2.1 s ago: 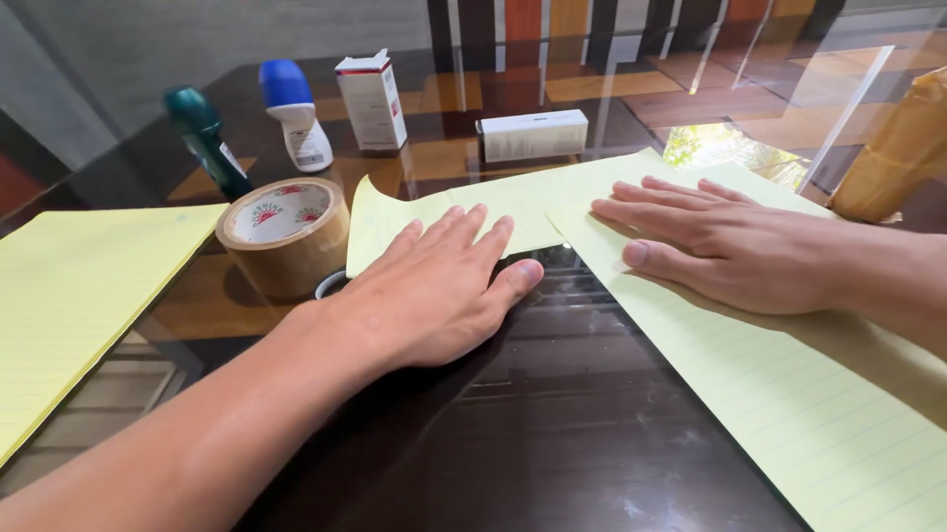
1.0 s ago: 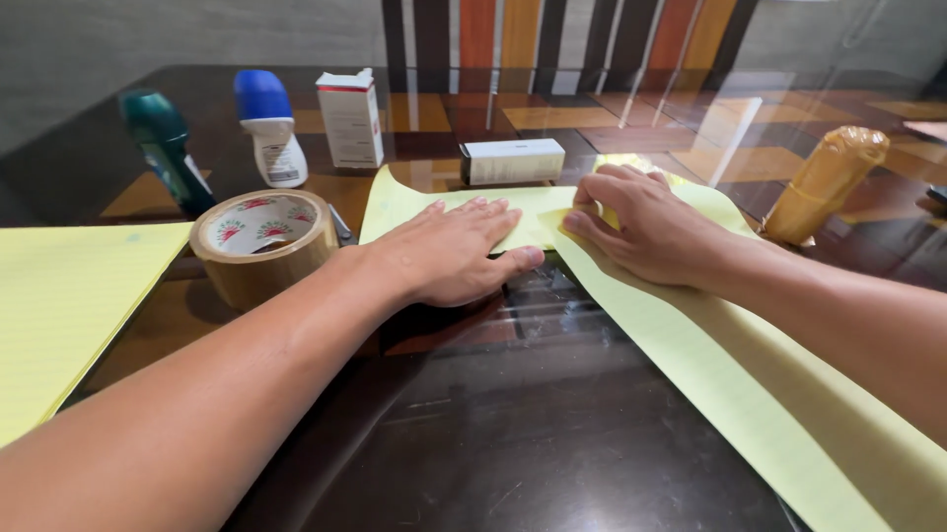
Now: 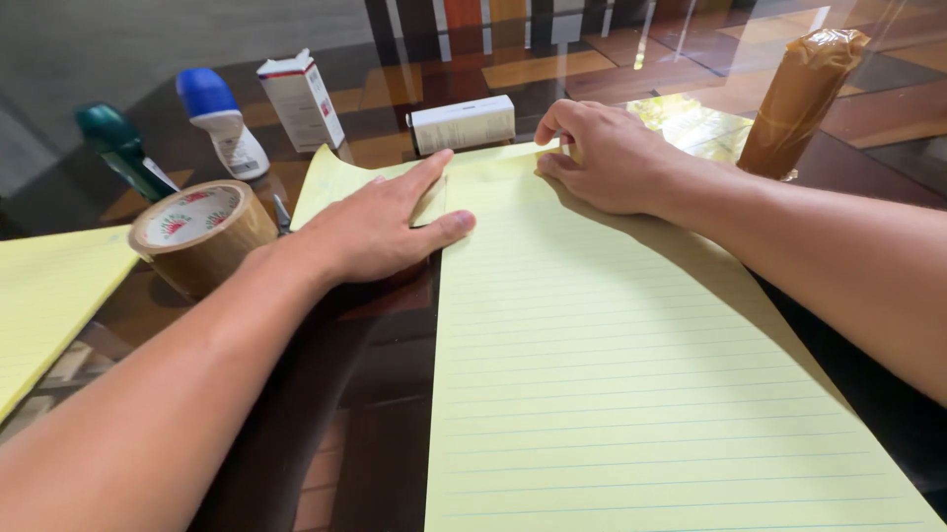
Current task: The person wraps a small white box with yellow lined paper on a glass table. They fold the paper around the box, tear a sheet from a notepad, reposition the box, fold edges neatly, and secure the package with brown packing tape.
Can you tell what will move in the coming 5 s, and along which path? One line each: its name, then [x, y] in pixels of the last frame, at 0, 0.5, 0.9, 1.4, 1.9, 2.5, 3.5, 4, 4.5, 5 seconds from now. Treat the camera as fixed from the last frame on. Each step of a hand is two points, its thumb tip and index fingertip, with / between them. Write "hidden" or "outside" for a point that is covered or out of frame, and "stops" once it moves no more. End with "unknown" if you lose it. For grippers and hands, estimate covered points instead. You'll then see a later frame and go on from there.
yellow lined paper sheet with logo: [607, 325] [609, 324] [610, 313] [610, 319] [579, 318] [531, 309] [490, 307] [479, 309] [518, 295] [514, 258]
small white box with black end: [462, 126] [462, 126] [462, 126] [462, 126] [462, 126] [462, 126] [462, 126] [462, 126] [477, 127] [495, 107]
left hand: [467, 222]/[438, 151] [496, 224]/[487, 172] [490, 222]/[465, 177] [506, 230]/[488, 194] [506, 243]/[486, 204] [469, 221]/[441, 200] [455, 222]/[431, 188] [460, 222]/[436, 189] [478, 209]/[451, 176] [475, 182]/[449, 159]
right hand: [540, 163]/[550, 140] [538, 157]/[542, 136] [600, 148]/[610, 139] [602, 153]/[603, 137] [591, 156]/[606, 121] [577, 150]/[571, 123] [566, 168]/[577, 118] [557, 151]/[572, 119] [517, 139]/[510, 95] [539, 131]/[537, 86]

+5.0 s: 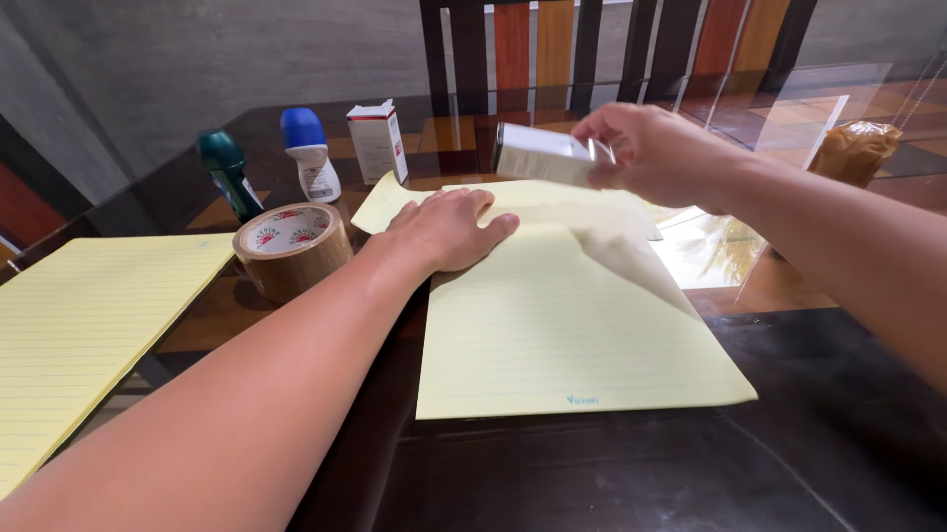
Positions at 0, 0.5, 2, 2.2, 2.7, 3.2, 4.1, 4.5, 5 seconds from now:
yellow lined paper sheet with logo: [555, 293] [556, 313] [556, 313] [540, 253] [544, 252] [546, 251] [549, 233] [539, 213] [544, 210]
small white box with black end: [550, 157] [555, 267] [599, 338] [599, 322] [589, 329] [586, 329] [564, 292] [549, 250] [551, 244]
left hand: [514, 222]/[486, 201] [499, 168]/[499, 174] [576, 418]/[565, 300] [569, 405]/[566, 289] [554, 361]/[559, 307] [551, 371]/[567, 317] [529, 312]/[544, 276] [531, 266]/[539, 244] [526, 259]/[534, 236]
right hand: [578, 180]/[575, 141] [593, 285]/[583, 234] [651, 374]/[608, 306] [641, 353]/[605, 272] [626, 383]/[594, 309] [626, 366]/[608, 319] [568, 325]/[575, 272] [543, 283]/[577, 239] [563, 276]/[577, 225]

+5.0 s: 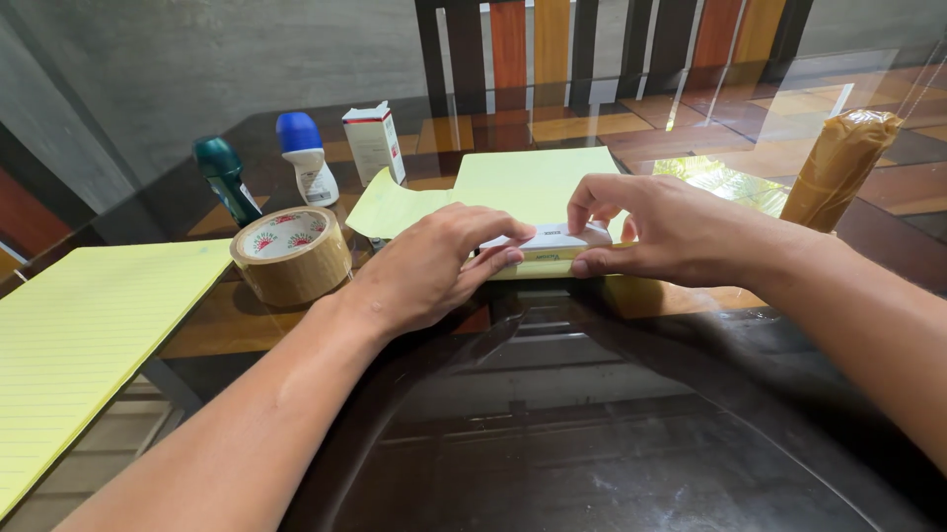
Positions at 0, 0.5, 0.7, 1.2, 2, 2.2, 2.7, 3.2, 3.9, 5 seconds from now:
yellow lined paper sheet with logo: [542, 207] [542, 203] [542, 202] [546, 206] [544, 207] [545, 205] [546, 206] [541, 203] [553, 208] [562, 215]
small white box with black end: [547, 241] [551, 239] [554, 240] [569, 245] [570, 246] [571, 244] [570, 244] [564, 244] [567, 238] [570, 229]
left hand: [523, 256]/[530, 233] [519, 265]/[519, 228] [522, 269]/[526, 232] [534, 273]/[539, 240] [535, 266]/[541, 237] [529, 261]/[537, 239] [531, 275]/[542, 234] [530, 270]/[542, 245] [526, 255]/[544, 240] [530, 235]/[544, 226]
right hand: [561, 272]/[575, 222] [582, 272]/[597, 229] [603, 278]/[625, 224] [640, 304]/[636, 239] [600, 285]/[620, 237] [598, 282]/[620, 237] [599, 282]/[617, 237] [603, 287]/[606, 229] [603, 258]/[617, 247] [603, 235]/[622, 236]

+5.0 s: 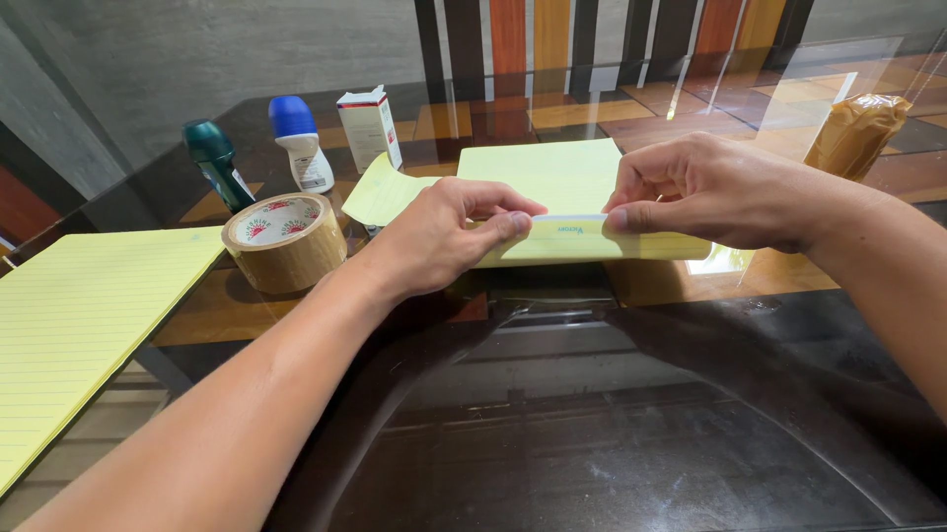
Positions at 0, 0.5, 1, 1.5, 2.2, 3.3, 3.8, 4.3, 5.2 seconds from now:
yellow lined paper sheet with logo: [559, 204] [556, 207] [551, 211] [556, 211] [559, 214] [565, 214] [562, 215] [551, 218] [552, 233]
left hand: [527, 225]/[541, 216] [522, 212]/[535, 213] [516, 213]/[519, 217] [521, 211]/[523, 212] [523, 211]/[525, 210] [545, 251]/[538, 205] [547, 263]/[535, 228] [547, 255]/[533, 211] [540, 276]/[526, 245]
right hand: [601, 224]/[621, 226] [599, 205]/[615, 223] [587, 203]/[601, 212] [588, 209]/[604, 220] [592, 206]/[602, 221] [586, 205]/[608, 220] [589, 207]/[608, 216] [564, 259]/[563, 222] [569, 278]/[570, 245]

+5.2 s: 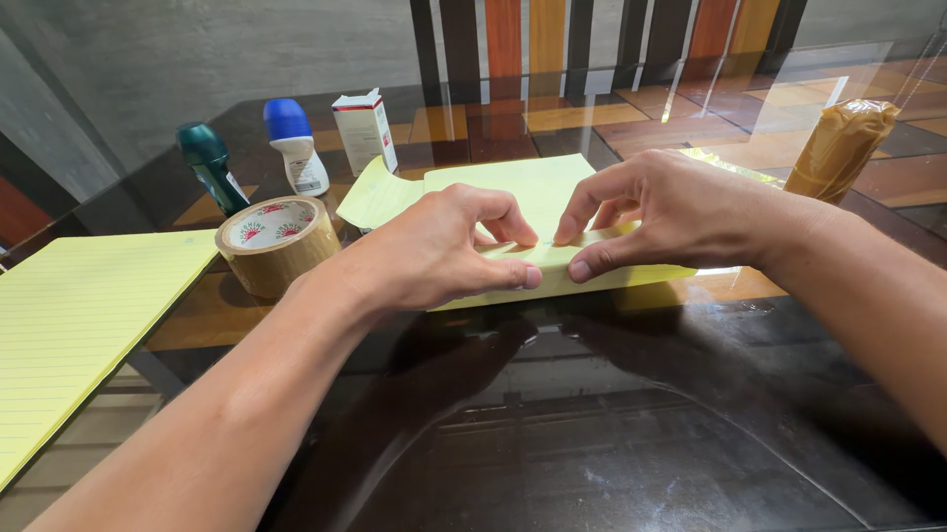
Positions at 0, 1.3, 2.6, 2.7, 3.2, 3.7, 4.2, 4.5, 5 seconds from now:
yellow lined paper sheet with logo: [547, 236] [537, 240] [542, 258] stops
left hand: [536, 279]/[521, 248] [529, 251]/[519, 248] [528, 299]/[531, 238] [528, 298]/[531, 238] [523, 301]/[527, 235] [531, 306]/[529, 247] [538, 304]/[539, 241] [540, 286]/[528, 251] [542, 288]/[530, 251]
right hand: [564, 281]/[566, 248] [559, 292]/[557, 246] [559, 305]/[586, 270] [560, 305]/[586, 270] [556, 309]/[571, 263] [565, 307]/[564, 253] [552, 296]/[571, 254] stops

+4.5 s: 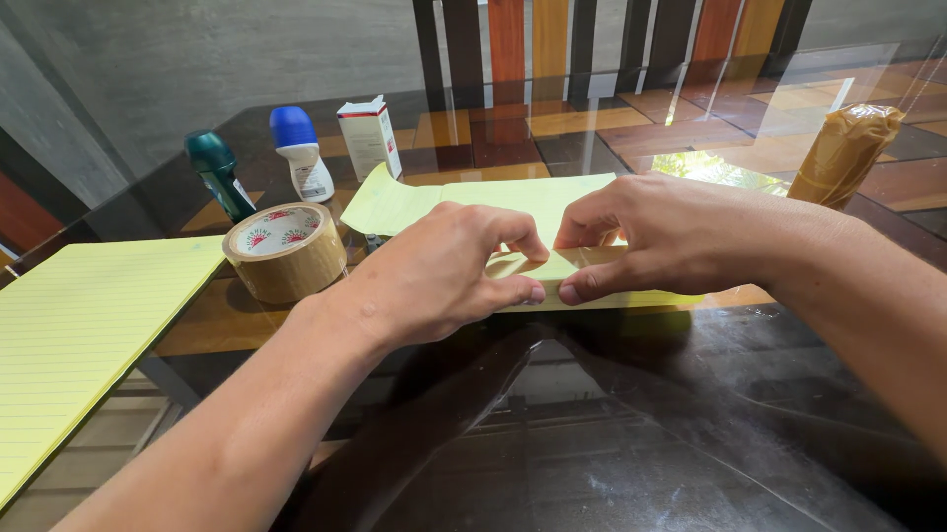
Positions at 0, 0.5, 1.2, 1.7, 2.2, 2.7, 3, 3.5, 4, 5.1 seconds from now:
yellow lined paper sheet with logo: [553, 266] [552, 266] [553, 267] [543, 256] [538, 241] [544, 238] [547, 240] [552, 242] [549, 243] [534, 262]
left hand: [542, 292]/[531, 257] [545, 294]/[533, 257] [544, 275]/[535, 252] [517, 303]/[520, 238] [508, 275]/[520, 228] [526, 283]/[520, 230] [520, 285]/[521, 227] [534, 290]/[529, 239] [535, 284]/[539, 221] [473, 219]/[478, 196]
right hand: [556, 305]/[574, 259] [553, 303]/[570, 258] [566, 307]/[573, 246] [561, 293]/[578, 242] [562, 281]/[572, 242] [553, 284]/[581, 249] [555, 285]/[594, 252] [558, 289]/[588, 252] [557, 290]/[578, 242] [539, 296]/[536, 237]

